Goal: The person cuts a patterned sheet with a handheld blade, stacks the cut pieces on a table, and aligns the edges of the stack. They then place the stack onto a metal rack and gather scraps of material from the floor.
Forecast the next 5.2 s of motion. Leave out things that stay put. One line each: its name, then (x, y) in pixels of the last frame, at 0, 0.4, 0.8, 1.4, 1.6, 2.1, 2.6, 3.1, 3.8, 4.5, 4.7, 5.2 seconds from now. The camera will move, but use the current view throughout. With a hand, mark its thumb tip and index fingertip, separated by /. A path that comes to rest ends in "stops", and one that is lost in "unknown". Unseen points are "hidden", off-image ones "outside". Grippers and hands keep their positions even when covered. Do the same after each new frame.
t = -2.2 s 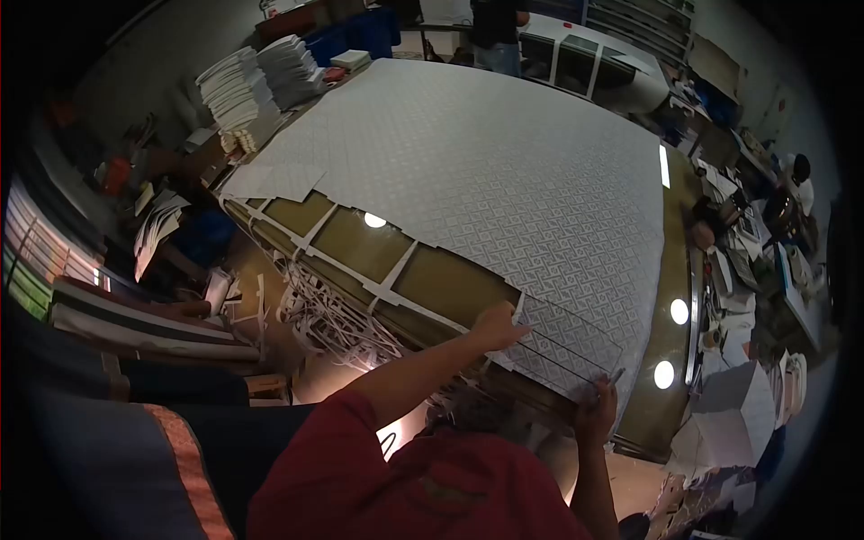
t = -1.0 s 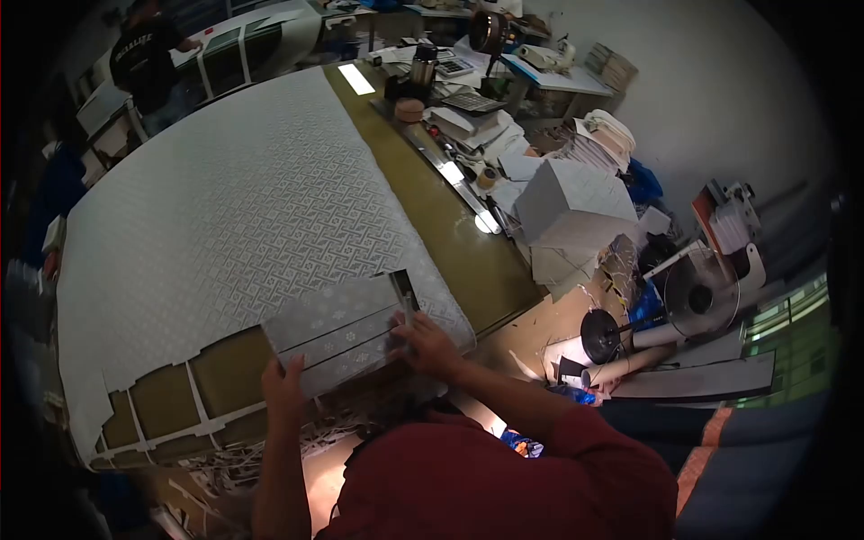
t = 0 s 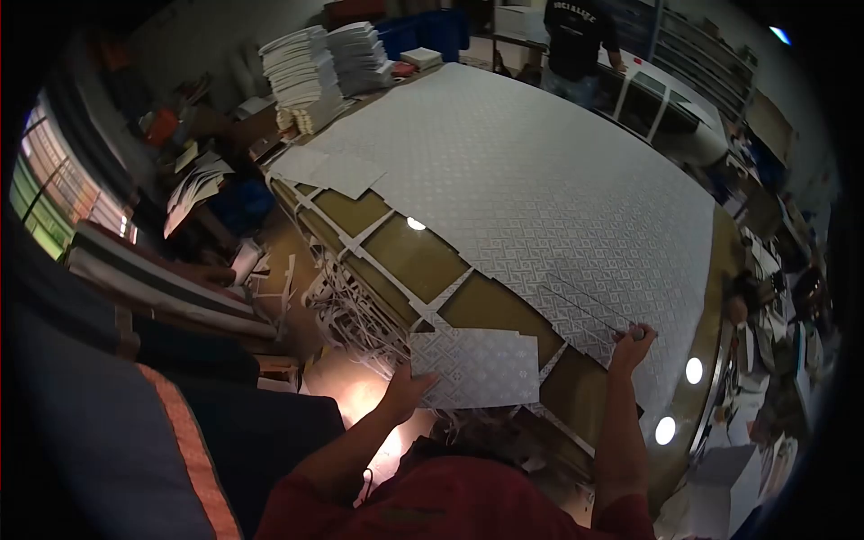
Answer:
clear plastic cutting template: (583, 310) (574, 274) (559, 277) (561, 273) (560, 269) (560, 256) stops
small handheld blade: (635, 332) (576, 303) (500, 285) (510, 283) (499, 277) (493, 268) (486, 259) stops
single cut patterned piece: (474, 369) (436, 369) (313, 315) (243, 300) (269, 248) (346, 167) (346, 179) (308, 164) (286, 159) (300, 155) (300, 160) (303, 131)
thin bunch of cut patterned pieces: (331, 169) (331, 169) (331, 169) (331, 169) (331, 169) (331, 169) (308, 168) (308, 171) (296, 156) (309, 152) (307, 160) (307, 135)
left hand: (434, 370)/(436, 356) (398, 380)/(400, 364) (284, 323)/(290, 314) (215, 312)/(216, 305) (237, 257)/(241, 248) (322, 164)/(320, 157) (287, 155)/(282, 149) (287, 154)/(290, 147) (265, 158)/(270, 150) (285, 156)/(287, 141) (285, 159)/(289, 145) (276, 132)/(278, 127)
right hand: (631, 327)/(637, 322) (562, 311)/(566, 303) (494, 287)/(506, 278) (497, 284)/(510, 274) (494, 282)/(507, 271) (472, 254)/(486, 240) (362, 177)/(381, 172) (320, 176)/(338, 170) (299, 162)/(320, 155) (312, 155)/(336, 136) (311, 161)/(334, 145) (315, 142)/(325, 134)

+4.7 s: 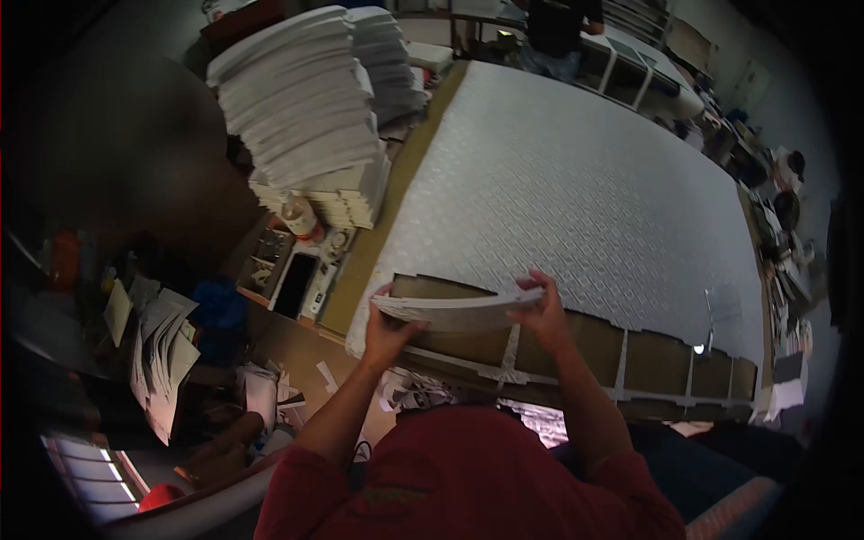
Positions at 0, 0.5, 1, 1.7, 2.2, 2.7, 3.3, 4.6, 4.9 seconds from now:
single cut patterned piece: (456, 315) (445, 261) outside (261, 35) (273, 33) (379, 107) (512, 325) hidden (497, 315)
thin bunch of cut patterned pieces: (456, 305) (444, 260) (240, 1) (258, 49) (274, 51) hidden hidden hidden hidden
bundle of cut patterned pieces: (279, 40) (279, 40) (279, 40) (279, 40) (291, 60) (385, 114) (516, 297) (509, 330) (496, 307)
left hand: (425, 326)/(395, 286) (396, 287)/(367, 263) (203, 22)/(203, 31) (216, 46)/(225, 67) (228, 45)/(237, 59) (318, 111)/(329, 104) (479, 335)/(444, 259) (463, 364)/(439, 310) (455, 335)/(433, 305)
right hand: (508, 318)/(529, 274) (500, 281)/(504, 257) outside (308, 2)/(334, 22) outside/(346, 15) (488, 98)/(491, 84) (563, 340)/(590, 283) (548, 360)/(558, 328) (549, 320)/(557, 292)

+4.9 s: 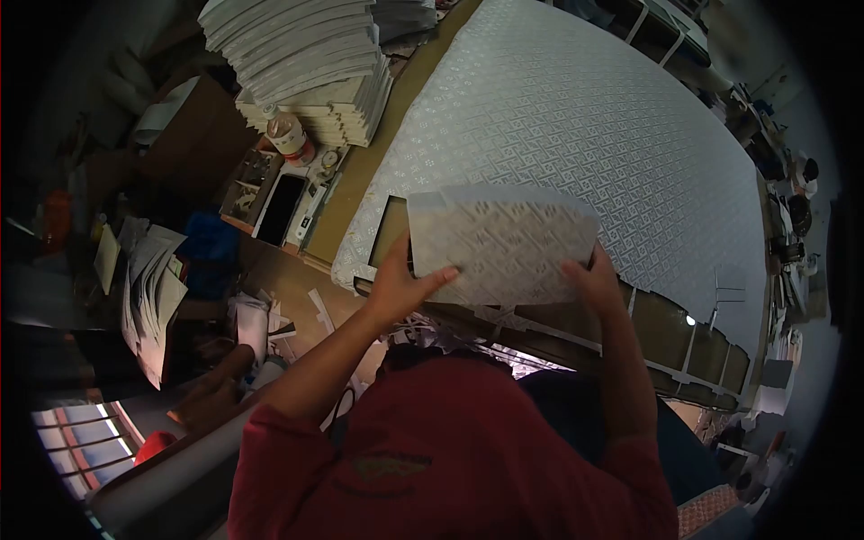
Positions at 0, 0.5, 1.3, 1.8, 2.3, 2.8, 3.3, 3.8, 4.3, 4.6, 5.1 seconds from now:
single cut patterned piece: (502, 252) (440, 245) (453, 264) (461, 262) stops
bundle of cut patterned pieces: (502, 243) (441, 248) (454, 268) (461, 266) stops
bundle of cut patterned pieces: outside outside outside outside outside outside outside outside (569, 41) (646, 261) (607, 289)
left hand: (453, 272)/(430, 234) (395, 287)/(378, 279) (413, 305)/(384, 291) (412, 305)/(388, 293) (403, 304)/(370, 293) (202, 9)/(214, 27) outside/(220, 4) outside outside (648, 285)/(625, 238) (590, 330)/(577, 269)
right hand: (561, 265)/(571, 235) (512, 220)/(521, 200) (514, 236)/(523, 218) (548, 239)/(540, 223) (554, 242)/(545, 229) (587, 282)/(585, 271) (581, 297)/(583, 288) (562, 306)/(570, 297) (617, 270)/(597, 256) (719, 299)/(686, 276) (650, 339)/(667, 292)

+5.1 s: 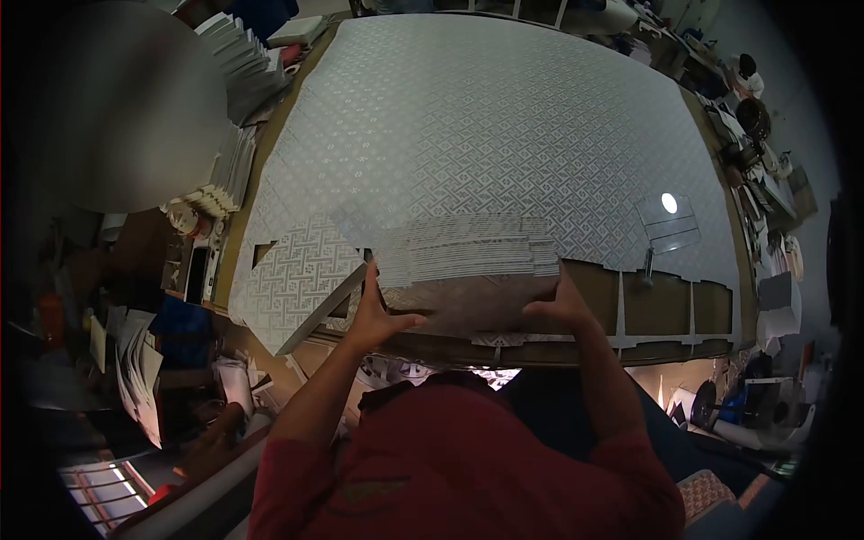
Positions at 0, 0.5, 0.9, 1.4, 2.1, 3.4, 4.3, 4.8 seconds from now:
bundle of cut patterned pieces: (302, 285) (302, 285) (302, 285) (302, 285) (302, 285) (318, 314) (336, 302) (336, 309)
bundle of cut patterned pieces: (466, 270) (463, 288) (458, 296) (470, 295) (266, 270) (273, 281) (294, 269) (297, 270)
left hand: (422, 318)/(389, 261) (423, 335)/(382, 266) (416, 337)/(363, 267) (407, 324)/(390, 280) (230, 318)/(246, 316) (242, 324)/(253, 331) (243, 334)/(268, 321) (247, 334)/(264, 325)
right hand: (525, 311)/(540, 251) (517, 326)/(528, 280) (509, 329)/(516, 287) (522, 324)/(528, 289) (305, 230)/(321, 221) (315, 240)/(326, 230) (371, 220)/(361, 225) (392, 238)/(385, 241)

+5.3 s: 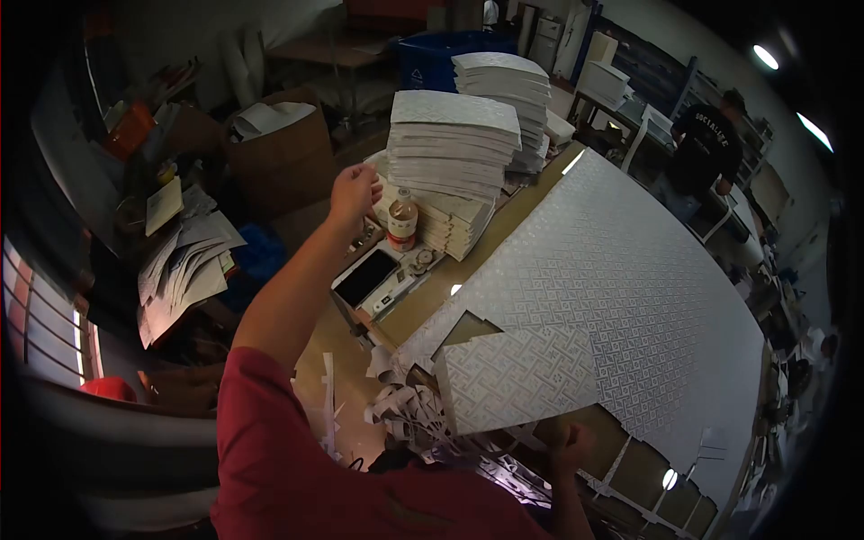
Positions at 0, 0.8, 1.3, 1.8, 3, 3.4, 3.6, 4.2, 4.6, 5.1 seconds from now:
bundle of cut patterned pieces: (454, 128) (461, 126) (475, 129) (649, 231) (611, 452) (616, 445) (617, 444) (622, 449) (610, 442) (617, 447)
left hand: (374, 162)/(374, 168) (411, 94)/(404, 121) (432, 97)/(434, 108) (651, 187)/(632, 171) (587, 479)/(598, 440) (595, 472)/(601, 442) (589, 473)/(597, 441) (584, 474)/(585, 433) (579, 474)/(582, 431) (591, 470)/(592, 442)
right hand: (566, 428)/(572, 429) (565, 425)/(574, 424) (566, 426)/(576, 424) (594, 434)/(592, 426) (632, 496)/(655, 457) (637, 489)/(664, 449) (641, 488)/(669, 447) (662, 486)/(691, 449) (672, 487)/(706, 443) (654, 490)/(666, 456)

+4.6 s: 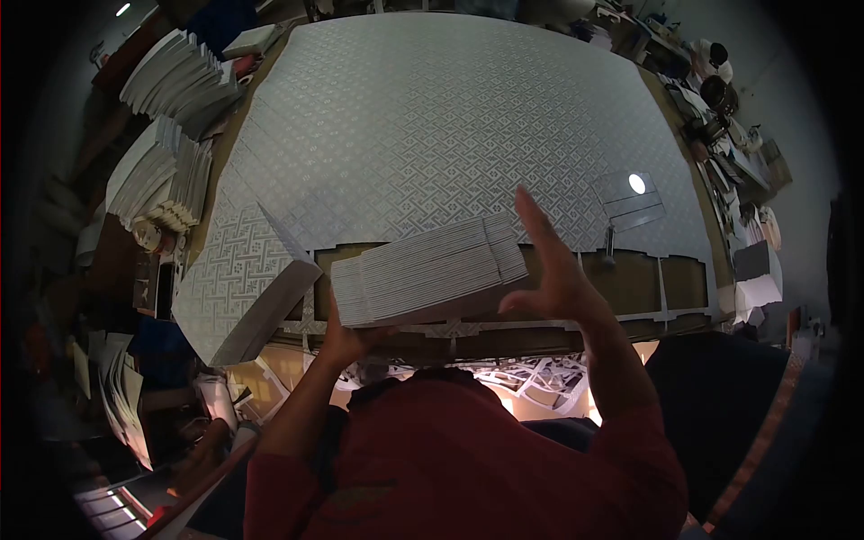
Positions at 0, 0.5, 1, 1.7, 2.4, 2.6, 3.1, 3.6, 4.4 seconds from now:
bundle of cut patterned pieces: (243, 285) (243, 285) (243, 285) (243, 285) (243, 285) (243, 285) (243, 285) (265, 307) (281, 297)
bundle of cut patterned pieces: (428, 273) (424, 278) (423, 286) (181, 284) (190, 288) (190, 290) (211, 274) (212, 272) (233, 260)
left hand: (392, 334)/(358, 286) (392, 324)/(371, 293) (390, 332)/(352, 275) (146, 326)/(165, 309) (156, 323)/(181, 319) (157, 323)/(182, 320) (149, 320)/(170, 297) (161, 314)/(174, 289) (197, 319)/(209, 300)
right hand: (496, 305)/(509, 210) (504, 310)/(501, 253) (493, 316)/(491, 280) (234, 209)/(249, 207) (216, 227)/(235, 228) (217, 227)/(236, 230) (309, 212)/(308, 208) (297, 221)/(292, 206) (306, 232)/(302, 219)

